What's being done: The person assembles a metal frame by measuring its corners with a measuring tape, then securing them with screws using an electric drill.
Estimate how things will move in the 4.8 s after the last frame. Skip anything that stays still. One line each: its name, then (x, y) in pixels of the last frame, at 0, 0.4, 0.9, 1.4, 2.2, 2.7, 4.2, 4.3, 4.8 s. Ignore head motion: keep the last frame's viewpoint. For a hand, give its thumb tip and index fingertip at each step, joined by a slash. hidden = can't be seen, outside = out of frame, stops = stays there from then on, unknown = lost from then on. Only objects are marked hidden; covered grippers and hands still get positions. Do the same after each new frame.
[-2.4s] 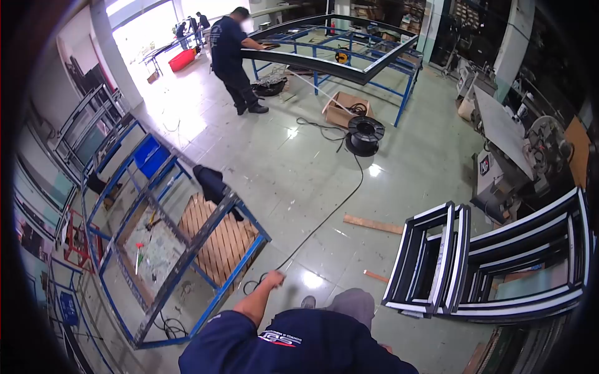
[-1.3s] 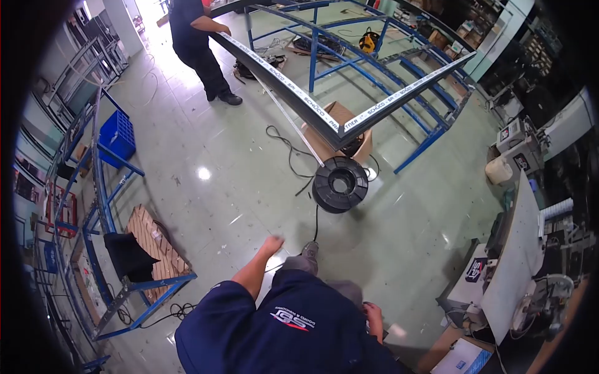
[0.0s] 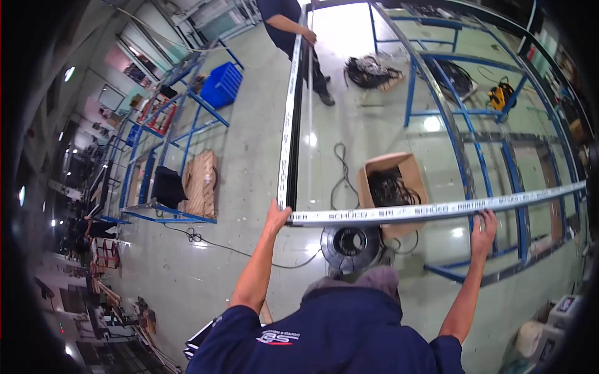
large black metal frame with white tape: (289, 145) (303, 124) (303, 115) (299, 148) (287, 174) (284, 180) stops
measuring tape: (310, 122) (310, 122) (310, 122) (310, 122) (310, 122) (299, 161) stops
left hand: (288, 208)/(280, 200) (298, 202)/(280, 186) (299, 207)/(283, 194) (287, 202)/(276, 194) (274, 207)/(265, 200) stops
right hand: (478, 219)/(481, 214) (500, 195)/(502, 195) (507, 191)/(506, 191) (505, 190)/(505, 190) (320, 181)/(320, 184) (301, 189)/(299, 195) (295, 205)/(293, 210) (297, 202)/(294, 207) (297, 205)/(297, 210)

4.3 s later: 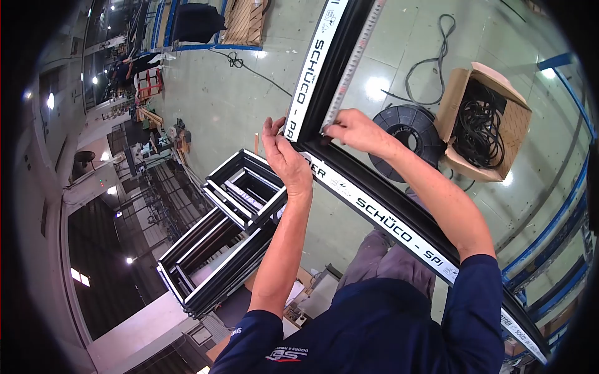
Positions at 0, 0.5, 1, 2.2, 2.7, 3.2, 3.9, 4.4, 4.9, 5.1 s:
large black metal frame with white tape: (315, 73) (316, 74) (317, 84) (319, 68) (322, 50) outside outside outside stops
measuring tape: (352, 64) (348, 66) (394, 92) (407, 71) (361, 47) outside outside outside outside outside
right hand: (325, 129)/(321, 128) (325, 131)/(325, 135) (348, 136)/(346, 140) (325, 134)/(327, 135) (316, 141)/(322, 137) (319, 135)/(326, 133) (313, 138)/(323, 134) stops

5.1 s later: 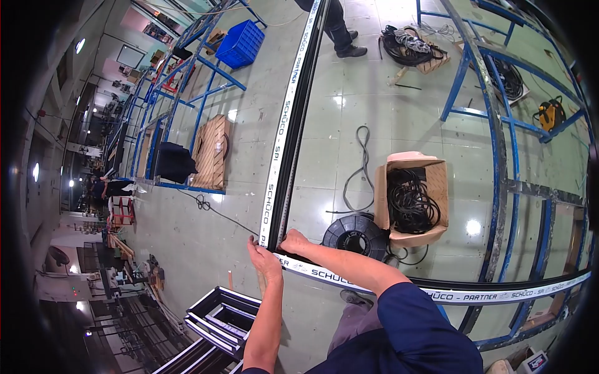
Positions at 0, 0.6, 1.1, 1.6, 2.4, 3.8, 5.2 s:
large black metal frame with white tape: (286, 136) (288, 133) (287, 136) (286, 134) (290, 125) stops

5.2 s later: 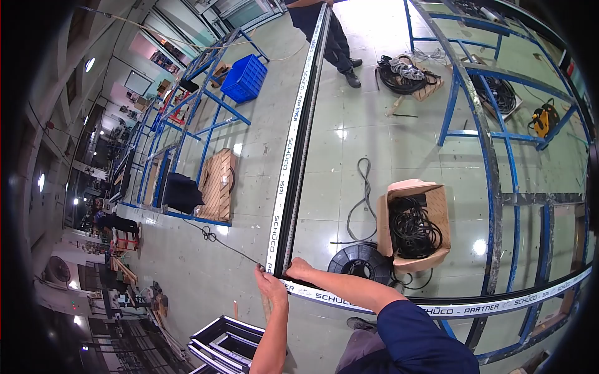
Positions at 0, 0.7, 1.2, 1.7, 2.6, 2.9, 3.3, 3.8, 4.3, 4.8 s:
large black metal frame with white tape: (293, 159) (288, 173) (291, 163) (291, 163) (291, 162) (292, 163) (290, 161) (280, 166) (284, 187) (291, 182)
left hand: (264, 273)/(258, 265) (264, 273)/(258, 264) (264, 273)/(258, 264) (264, 274)/(258, 264) (264, 273)/(258, 264) (263, 273)/(258, 264) (265, 273)/(259, 265) (265, 275)/(260, 265) (255, 300)/(252, 287) (239, 299)/(237, 293)
right hand: (283, 274)/(290, 272) (284, 273)/(290, 272) (283, 273)/(290, 272) (284, 274)/(290, 272) (284, 274)/(290, 272) (283, 274)/(289, 273) (281, 275)/(287, 272) (282, 274)/(291, 272) (297, 273)/(304, 270) (293, 274)/(300, 269)

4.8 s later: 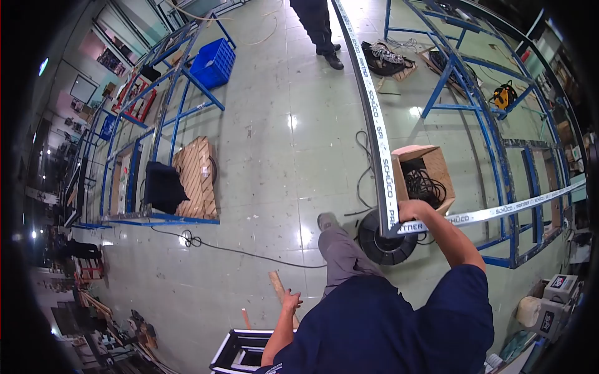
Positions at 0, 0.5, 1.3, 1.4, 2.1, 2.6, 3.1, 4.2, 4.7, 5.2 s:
large black metal frame with white tape: (376, 131) (367, 86) (362, 65) (360, 76) (335, 87) (343, 62) (340, 67) (329, 15) (335, 1) outside
measuring tape: hidden hidden hidden hidden (341, 87) (334, 112) (345, 67) (337, 10) (325, 10) (330, 1)
left hand: (299, 293)/(289, 289) (261, 219)/(255, 219) (277, 118)/(273, 121) (282, 108)/(278, 111) (333, 26)/(333, 24) (358, 30)/(351, 29) (355, 32)/(355, 33) (341, 20)/(345, 27) outside outside
right hand: (396, 223)/(394, 219) (395, 224)/(394, 224) (396, 218)/(399, 223) (398, 231)/(401, 236) (392, 236)/(391, 240) (386, 249)/(390, 251) (382, 248)/(388, 248) (347, 14)/(347, 18) stops

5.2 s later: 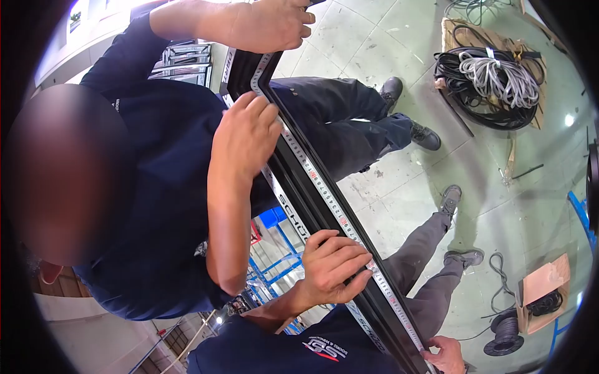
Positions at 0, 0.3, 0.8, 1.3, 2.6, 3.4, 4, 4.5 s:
large black metal frame with white tape: (314, 210) (309, 208) (303, 202) (295, 202) (318, 219) (319, 214) (324, 211) (375, 333)
measuring tape: (332, 204) (327, 198) (322, 195) (316, 192) (332, 208) (333, 202) (337, 203) (382, 320)
left hand: (368, 269)/(368, 257) (365, 267)/(366, 256) (365, 266)/(365, 255) (363, 268)/(364, 257) (358, 273)/(360, 263) (357, 272)/(359, 263) (356, 273)/(357, 266) (355, 291)/(352, 290)
right hand: (425, 351)/(429, 341) (424, 349)/(430, 342) (425, 348)/(430, 341) (425, 348)/(429, 339) (421, 351)/(426, 344) (421, 353)/(426, 345) (420, 353)/(426, 347) (421, 364)/(427, 362)

